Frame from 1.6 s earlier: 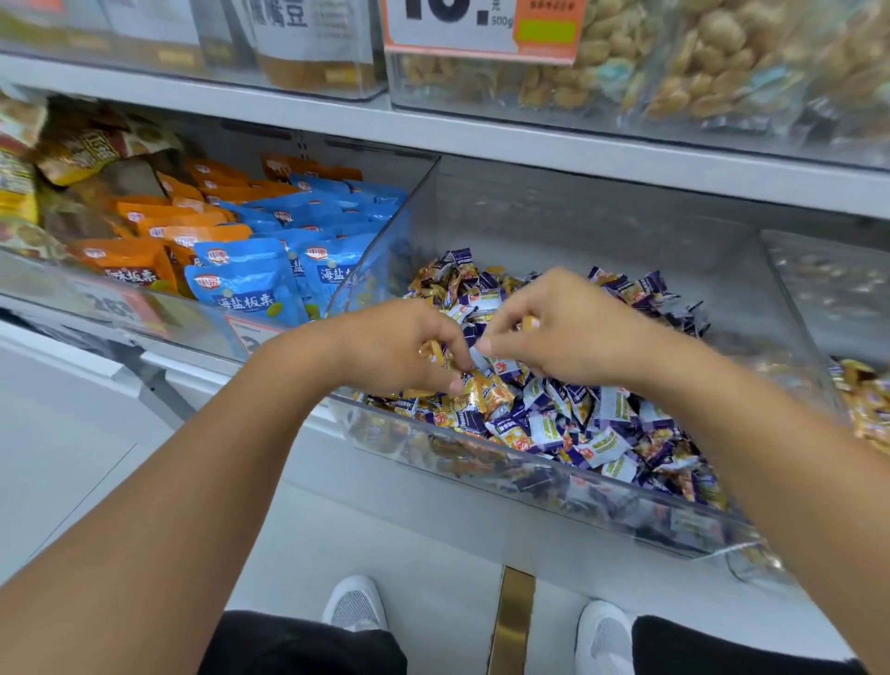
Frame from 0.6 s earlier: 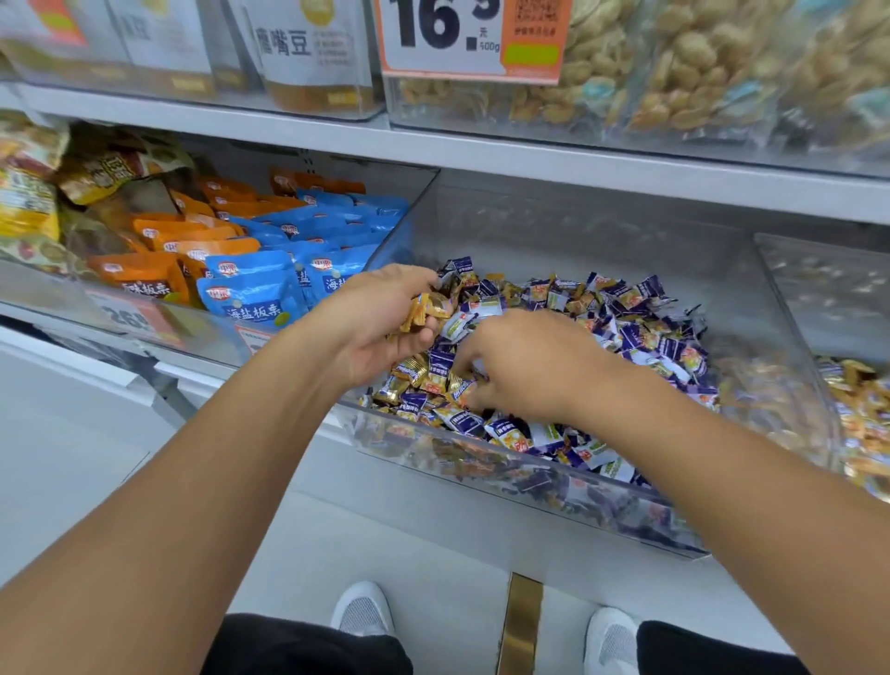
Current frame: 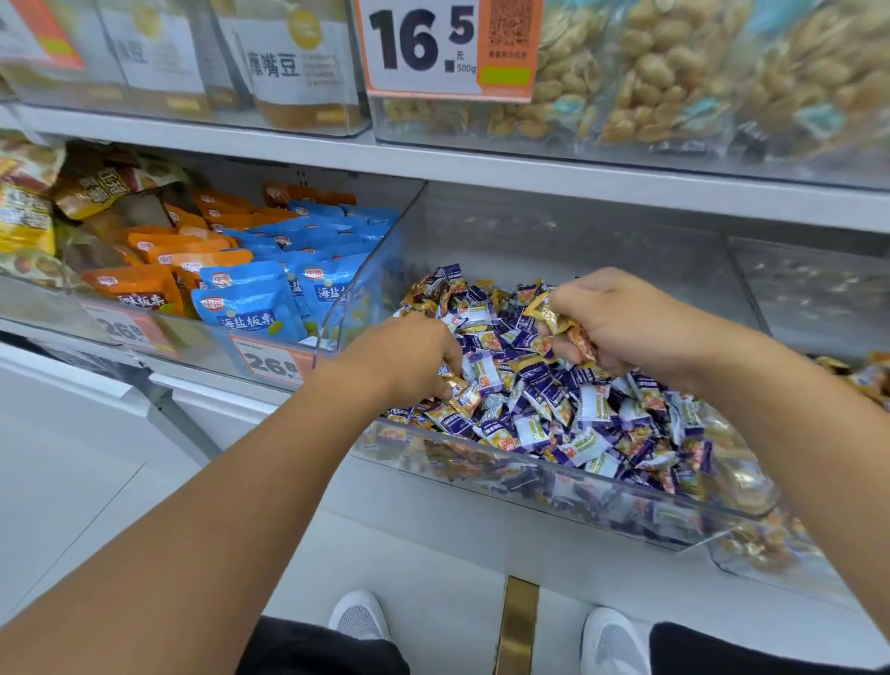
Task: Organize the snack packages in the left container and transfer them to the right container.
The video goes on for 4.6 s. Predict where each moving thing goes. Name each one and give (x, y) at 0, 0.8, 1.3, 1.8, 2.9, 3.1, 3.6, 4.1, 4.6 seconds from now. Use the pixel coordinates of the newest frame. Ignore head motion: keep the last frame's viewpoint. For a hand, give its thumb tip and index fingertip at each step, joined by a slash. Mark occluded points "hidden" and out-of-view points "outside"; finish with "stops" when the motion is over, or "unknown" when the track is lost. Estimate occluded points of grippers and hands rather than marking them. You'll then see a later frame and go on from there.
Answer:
bunch of gold-wrapped snacks: (449, 376) (739, 318) outside hidden hidden hidden hidden hidden hidden
bunch of gold-wrapped snacks: (562, 327) (886, 355) outside outside hidden hidden hidden hidden hidden
left hand: (458, 388)/(460, 372) (770, 292)/(754, 310) outside outside (750, 359)/(769, 339) (624, 337)/(627, 321) (431, 410)/(405, 381) (456, 378)/(449, 357) (376, 284)/(400, 265)
right hand: (548, 302)/(540, 341) (840, 323)/(821, 357) outside outside outside outside (488, 444)/(453, 432) (540, 347)/(534, 344) (394, 441)/(365, 435)

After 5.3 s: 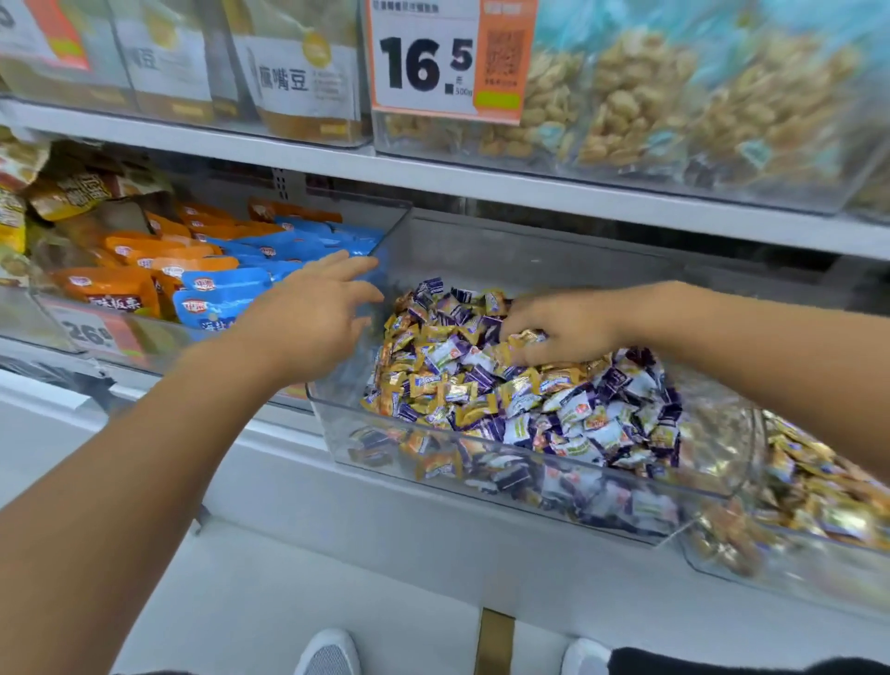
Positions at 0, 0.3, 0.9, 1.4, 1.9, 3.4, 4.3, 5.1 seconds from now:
bunch of gold-wrapped snacks: hidden hidden hidden hidden hidden (550, 325) (551, 318) (535, 300)
left hand: (365, 314)/(382, 289) (375, 305)/(397, 285) (373, 308)/(396, 296) (445, 341)/(444, 306) (476, 399)/(466, 362) (494, 393)/(486, 370) (438, 378)/(411, 388) (478, 422)/(475, 400)
right hand: (503, 365)/(508, 352) (477, 336)/(453, 319) (472, 389)/(459, 381) (574, 331)/(544, 291) (533, 352)/(529, 331) (521, 310)/(525, 320) (531, 307)/(535, 317) (503, 343)/(494, 311)

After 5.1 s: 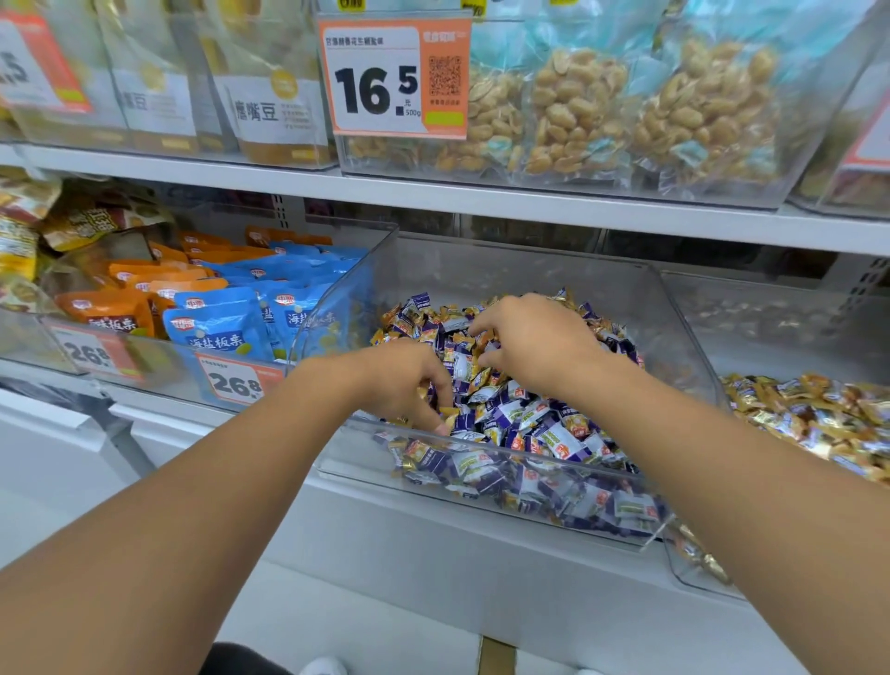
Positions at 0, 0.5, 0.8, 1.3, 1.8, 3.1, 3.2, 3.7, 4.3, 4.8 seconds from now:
bunch of gold-wrapped snacks: (501, 308) (495, 300) (529, 318) hidden hidden outside outside outside hidden hidden
bunch of gold-wrapped snacks: hidden (426, 356) (456, 360) hidden hidden (819, 381) (824, 382) hidden hidden hidden
left hand: (452, 430)/(451, 410) (426, 336)/(411, 335) (475, 381)/(467, 363) (463, 399)/(470, 394) (447, 385)/(458, 398) (882, 339)/(871, 364) (872, 328)/outside (834, 313)/(849, 338) (500, 334)/(510, 335) (430, 359)/(429, 346)
right hand: (477, 352)/(469, 322) (487, 285)/(488, 294) (505, 303)/(499, 301) (469, 425)/(454, 413) (453, 442)/(447, 444) outside/(886, 396) outside outside (669, 351)/(656, 354) (483, 347)/(485, 348)

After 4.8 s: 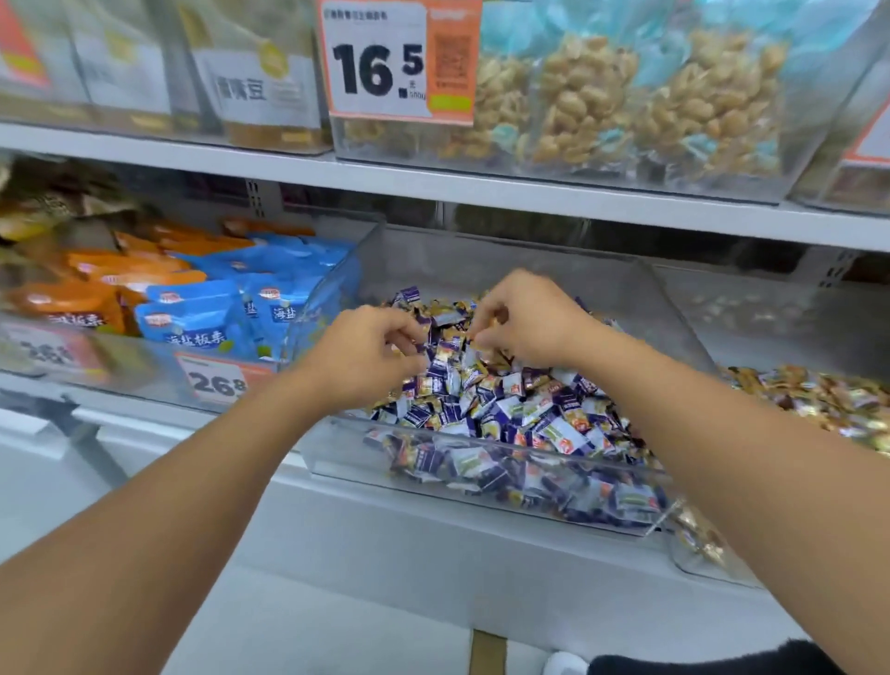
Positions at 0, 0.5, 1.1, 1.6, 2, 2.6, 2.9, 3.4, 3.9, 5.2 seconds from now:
bunch of gold-wrapped snacks: hidden (454, 326) (443, 276) (413, 326) (422, 328) (436, 330) (416, 331) (435, 344) (453, 358) hidden
left hand: (426, 357)/(424, 344) (460, 307)/(462, 307) (445, 271)/(450, 312) (407, 311)/(408, 314) (435, 311)/(435, 317) (446, 333)/(423, 339) (420, 317)/(418, 315) (460, 351)/(464, 375) (488, 380)/(487, 377) (821, 342)/(847, 360)
right hand: (479, 343)/(480, 345) (459, 303)/(469, 303) (449, 293)/(444, 289) (481, 352)/(499, 337) (503, 300)/(499, 313) (485, 298)/(512, 313) (503, 325)/(499, 338) (480, 345)/(532, 346) (506, 383)/(514, 377) outside/(830, 352)

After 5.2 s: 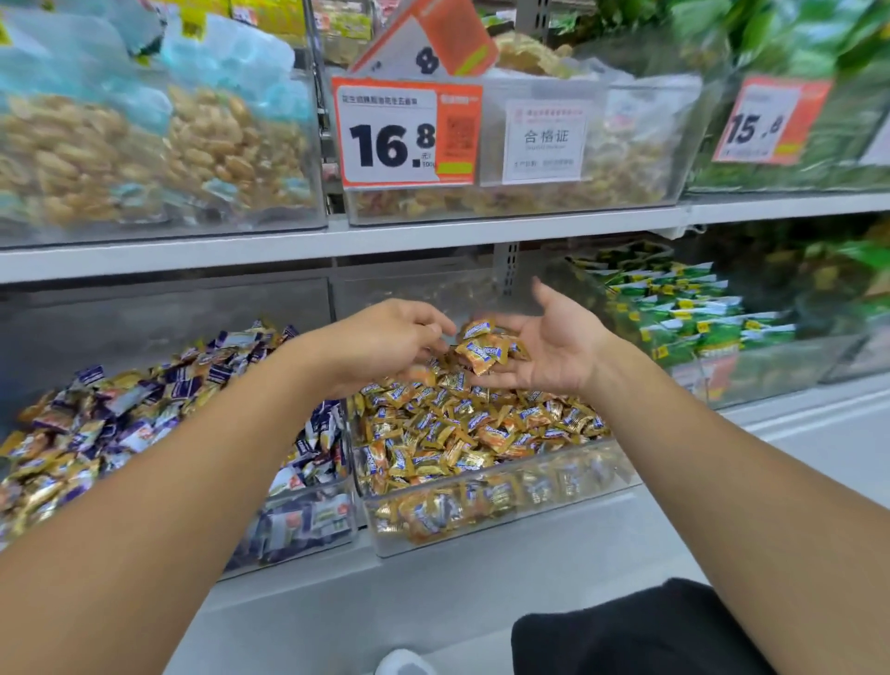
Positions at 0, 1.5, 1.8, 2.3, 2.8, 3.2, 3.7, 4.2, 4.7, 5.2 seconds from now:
bunch of gold-wrapped snacks: hidden hidden hidden hidden (96, 395) (56, 430) (33, 442) hidden hidden hidden
left hand: (437, 325)/(460, 334) (46, 454)/(29, 495) (93, 417)/(92, 370) (114, 414)/(119, 414) (87, 398)/(70, 435) (36, 409)/(63, 419) (85, 467)/(78, 434) (24, 591)/outside (62, 557)/outside (28, 443)/outside
right hand: (535, 281)/(476, 325) (100, 464)/(184, 468) (178, 363)/(152, 337) (191, 418)/(161, 402) (169, 417)/(137, 400) (165, 398)/(122, 385) (218, 349)/(185, 348) (163, 406)/(182, 400) (153, 377)/(172, 389) (85, 531)/(135, 503)

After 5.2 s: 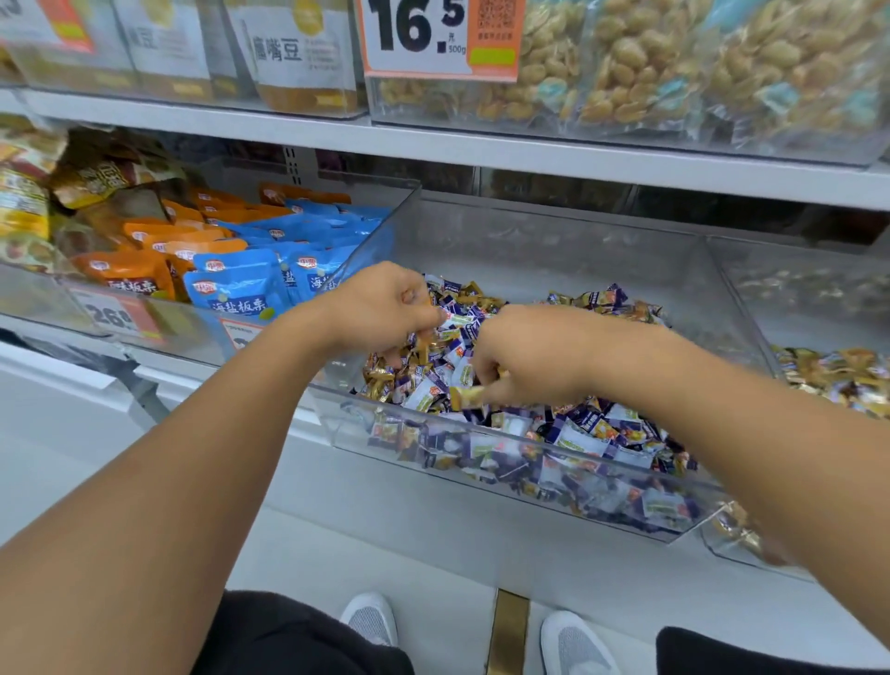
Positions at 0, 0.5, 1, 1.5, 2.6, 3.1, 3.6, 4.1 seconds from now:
bunch of gold-wrapped snacks: hidden (468, 281) (422, 278) hidden (423, 308) (508, 272) (834, 295) (587, 257)
gold-wrapped snack packet: hidden hidden hidden (502, 344) (500, 348) (571, 291) outside (697, 264)
purple and white snack packet: hidden hidden hidden hidden hidden (631, 330) outside hidden
left hand: (448, 309)/(414, 321) (488, 236)/(496, 263) (424, 248)/(435, 264) (432, 364)/(403, 348) (441, 302)/(435, 328) (522, 258)/(498, 288) (861, 272)/(802, 315) (599, 240)/(580, 271)
right hand: (476, 397)/(513, 391) (505, 265)/(513, 288) (472, 331)/(528, 336) (494, 354)/(504, 345) (508, 349)/(514, 350) (585, 291)/(584, 300) outside (710, 270)/(707, 279)

